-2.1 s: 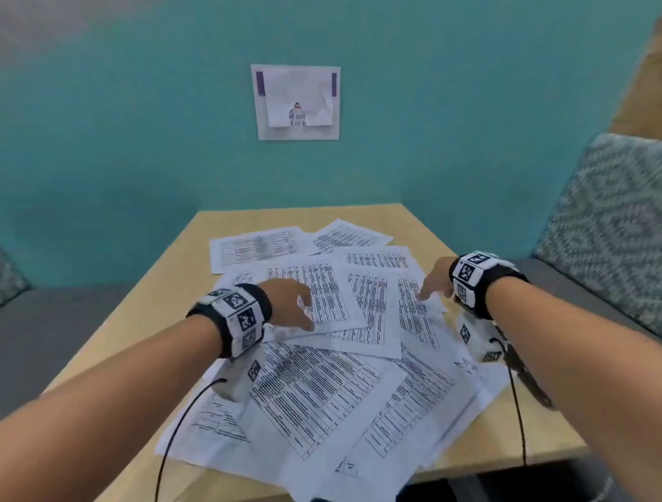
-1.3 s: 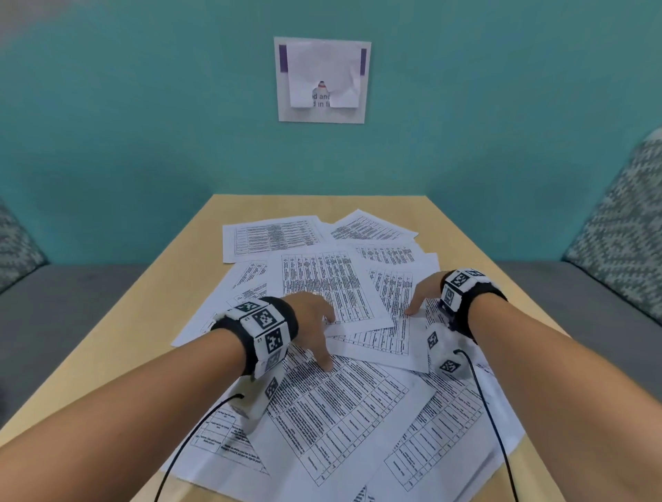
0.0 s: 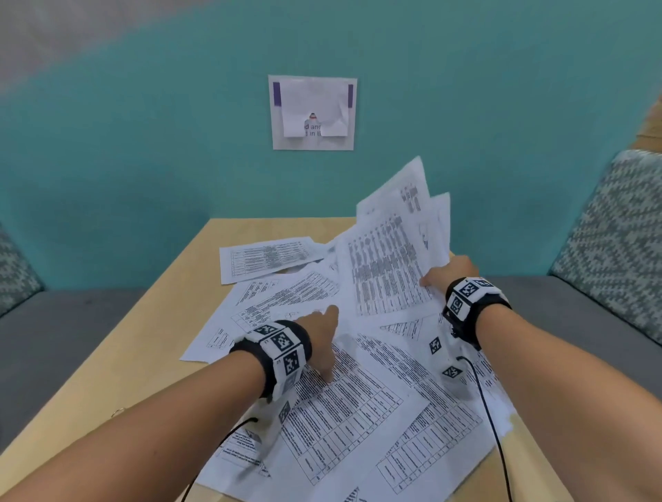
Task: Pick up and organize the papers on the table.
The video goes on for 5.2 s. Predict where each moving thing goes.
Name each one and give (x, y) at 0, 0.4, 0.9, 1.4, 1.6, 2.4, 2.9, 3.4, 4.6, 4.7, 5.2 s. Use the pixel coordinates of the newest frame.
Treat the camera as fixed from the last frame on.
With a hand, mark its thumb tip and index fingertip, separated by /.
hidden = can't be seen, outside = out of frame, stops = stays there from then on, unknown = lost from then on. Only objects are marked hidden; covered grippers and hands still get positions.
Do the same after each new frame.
stack of printed sheets: (391, 259) (438, 146) (392, 173) (353, 211) (343, 170) (337, 162) (337, 155) (335, 154) (362, 181) (358, 182) (344, 187)
left hand: (330, 382)/(331, 325) (336, 376)/(332, 345) (318, 324)/(317, 318) (287, 202)/(290, 210) (278, 218)/(276, 197) (292, 216)/(291, 210) (287, 195)/(287, 191) (276, 191)/(279, 191) (267, 230)/(259, 207) (258, 227)/(255, 204) (275, 195)/(276, 202)
right hand: (423, 281)/(434, 275) (443, 191)/(454, 193) (409, 183)/(418, 200) (374, 231)/(377, 225) (373, 208)/(383, 199) (364, 194)/(374, 203) (365, 180)/(371, 190) (363, 189)/(364, 187) (394, 201)/(405, 204) (389, 206)/(398, 205) (382, 217)/(379, 203)

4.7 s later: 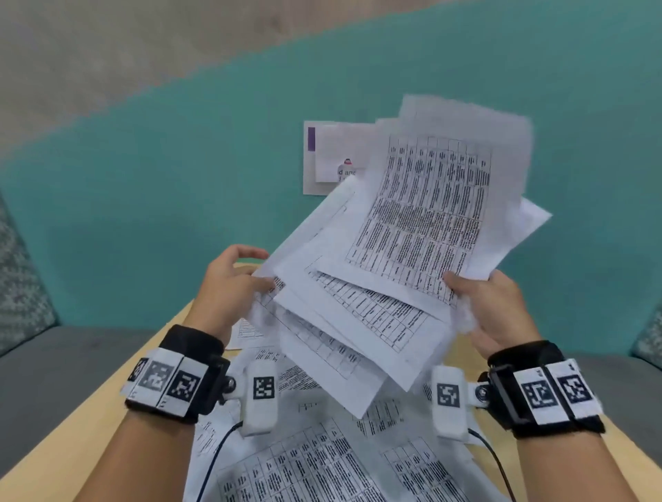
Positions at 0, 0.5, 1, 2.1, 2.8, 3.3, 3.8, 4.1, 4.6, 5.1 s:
stack of printed sheets: (403, 243) (384, 250) (369, 229) (351, 234) (268, 197) (289, 198) (320, 205) (353, 229) (378, 273) (367, 307)
left hand: (269, 290)/(268, 261) (291, 254)/(294, 260) (300, 268)/(299, 253) (302, 266)/(274, 281) (241, 227)/(217, 228) (274, 238)/(257, 238) (294, 260)/(293, 263) (247, 232)/(241, 215) (278, 291)/(278, 287) (280, 312)/(282, 293)
right hand: (441, 273)/(453, 272) (432, 288)/(428, 269) (424, 267)/(435, 263) (404, 271)/(407, 262) (403, 272)/(410, 261) (363, 274)/(349, 273) (376, 281)/(371, 280) (409, 282)/(420, 272) (437, 301)/(448, 283) (436, 309)/(441, 292)

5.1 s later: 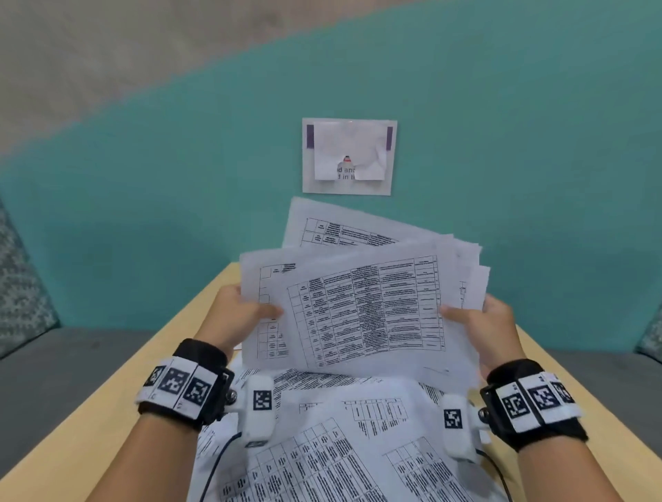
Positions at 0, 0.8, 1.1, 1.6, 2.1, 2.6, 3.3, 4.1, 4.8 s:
stack of printed sheets: (367, 305) (398, 241) (362, 240) (369, 237) (349, 243) (343, 244) (338, 268) (354, 287) (360, 297)
left hand: (279, 312)/(281, 292) (306, 259)/(258, 258) (308, 262)/(297, 252) (302, 256)/(308, 256) (277, 240)/(290, 248) (309, 255)/(284, 256) (275, 282)/(284, 244) (295, 276)/(300, 250) (300, 254)/(297, 229)
right hand: (438, 306)/(443, 290) (449, 275)/(456, 274) (417, 280)/(417, 280) (414, 278)/(409, 283) (400, 283)/(394, 282) (394, 284)/(384, 285) (413, 279)/(423, 261) (400, 279)/(400, 261) (415, 255)/(422, 234)

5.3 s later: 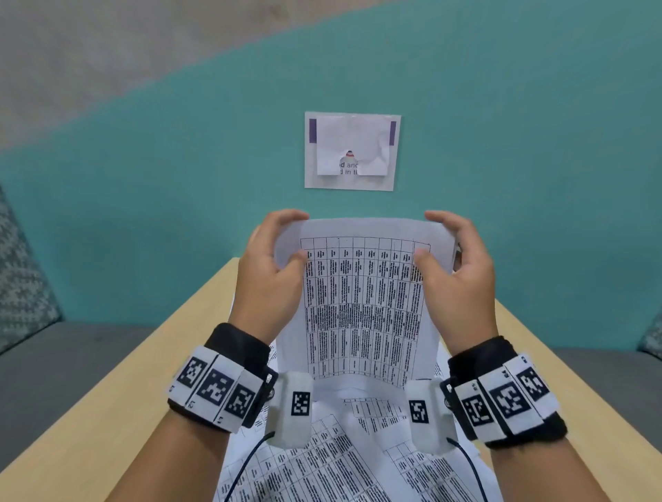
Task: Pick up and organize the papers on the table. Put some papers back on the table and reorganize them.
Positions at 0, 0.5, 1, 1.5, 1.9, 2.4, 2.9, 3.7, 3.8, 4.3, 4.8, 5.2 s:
stack of printed sheets: (362, 305) (363, 298) (362, 292) (361, 295) (304, 282) (286, 334) (286, 335) (281, 335) (280, 332) (280, 336) (288, 338) (292, 342)
small bunch of printed sheets: hidden hidden hidden hidden outside outside outside (434, 475) (429, 455) (407, 391) (467, 313) (511, 208)
single printed sheet: hidden hidden hidden hidden hidden (405, 333) (405, 333) (405, 333) (405, 333) (382, 306) (498, 215) (570, 41)
left hand: (304, 252)/(309, 212) (307, 275)/(307, 253) (314, 305)/(314, 280) (318, 311)/(317, 288) (272, 311)/(264, 285) (262, 378)/(246, 366) (259, 382)/(234, 370) (258, 378)/(223, 371) (257, 378)/(221, 373) (257, 378)/(228, 371) (259, 380)/(242, 368) (259, 386)/(237, 368)
right hand: (422, 255)/(430, 211) (412, 290)/(407, 267) (408, 312)/(402, 286) (403, 320)/(400, 292) (427, 263)/(427, 244) (430, 419)/(464, 423) (407, 490)/(438, 445) (400, 480)/(429, 466) (400, 469)/(429, 441) (400, 409)/(437, 407) (494, 319)/(526, 341) (548, 219)/(549, 242)

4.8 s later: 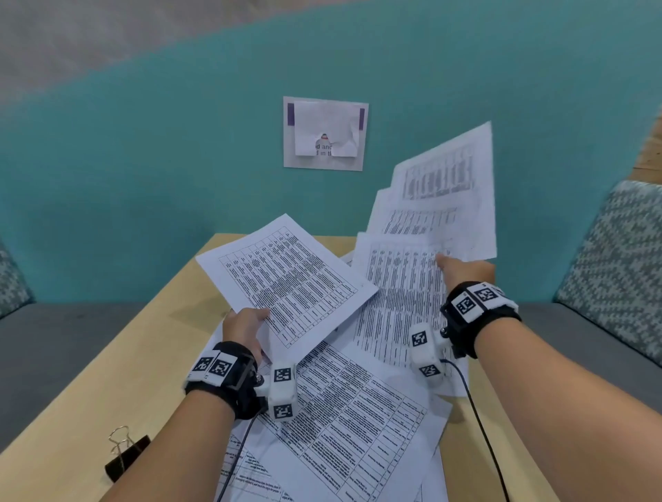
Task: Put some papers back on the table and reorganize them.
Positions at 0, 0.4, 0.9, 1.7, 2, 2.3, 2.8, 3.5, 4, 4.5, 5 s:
stack of printed sheets: (288, 284) (291, 286) (266, 281) (340, 308) (342, 264) (351, 214) (339, 229) (306, 213) (325, 195) (364, 221) (372, 233)
small bunch of printed sheets: (424, 254) (451, 172) (380, 207) hidden hidden hidden hidden hidden hidden hidden hidden
single printed sheet: (445, 181) (486, 60) (401, 87) (361, 211) (370, 135) (417, 73) (328, 122) (259, 98) (256, 97) (269, 153) (281, 175)
left hand: (268, 314)/(250, 310) (268, 319)/(245, 311) (280, 299)/(258, 309) (292, 315)/(291, 293) (289, 275)/(288, 252) (300, 225)/(296, 202) (299, 230)/(295, 211) (268, 221)/(256, 205) (291, 208)/(282, 197) (174, 138)/(223, 146) (246, 201)/(248, 194)
right hand: (442, 253)/(463, 269) (473, 178)/(474, 195) (399, 198)/(419, 204) (370, 305)/(378, 305) (376, 263)/(380, 256) (385, 221)/(411, 238) (374, 235)/(379, 227) (372, 249)/(378, 234) (368, 227)/(358, 233) (404, 242)/(395, 246) (411, 247)/(407, 237)

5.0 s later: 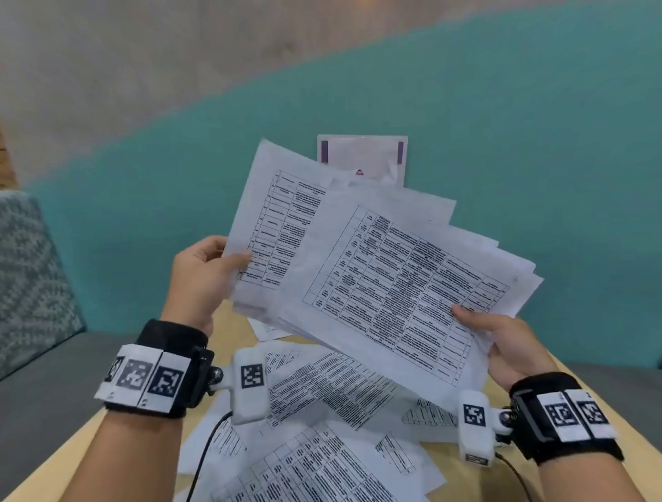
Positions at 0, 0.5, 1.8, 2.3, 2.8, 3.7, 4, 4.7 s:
stack of printed sheets: (403, 290) (452, 285) (356, 306) (363, 300) (361, 320) (375, 281) (369, 241) (357, 274)
single printed sheet: (295, 223) (240, 173) (342, 301) hidden hidden hidden hidden hidden
left hand: (250, 255)/(251, 247) (182, 228)/(170, 226) (269, 292)/(269, 287) (287, 301)/(282, 285) (287, 310)/(284, 288) (280, 271)/(229, 255) (317, 259)/(311, 257) (304, 279)/(301, 246)
right hand: (454, 312)/(450, 297) (476, 314)/(488, 318) (443, 294)/(423, 290) (428, 315)/(438, 297) (433, 308)/(441, 295) (449, 293)/(462, 283) (433, 286)/(434, 289) (417, 274)/(415, 268)

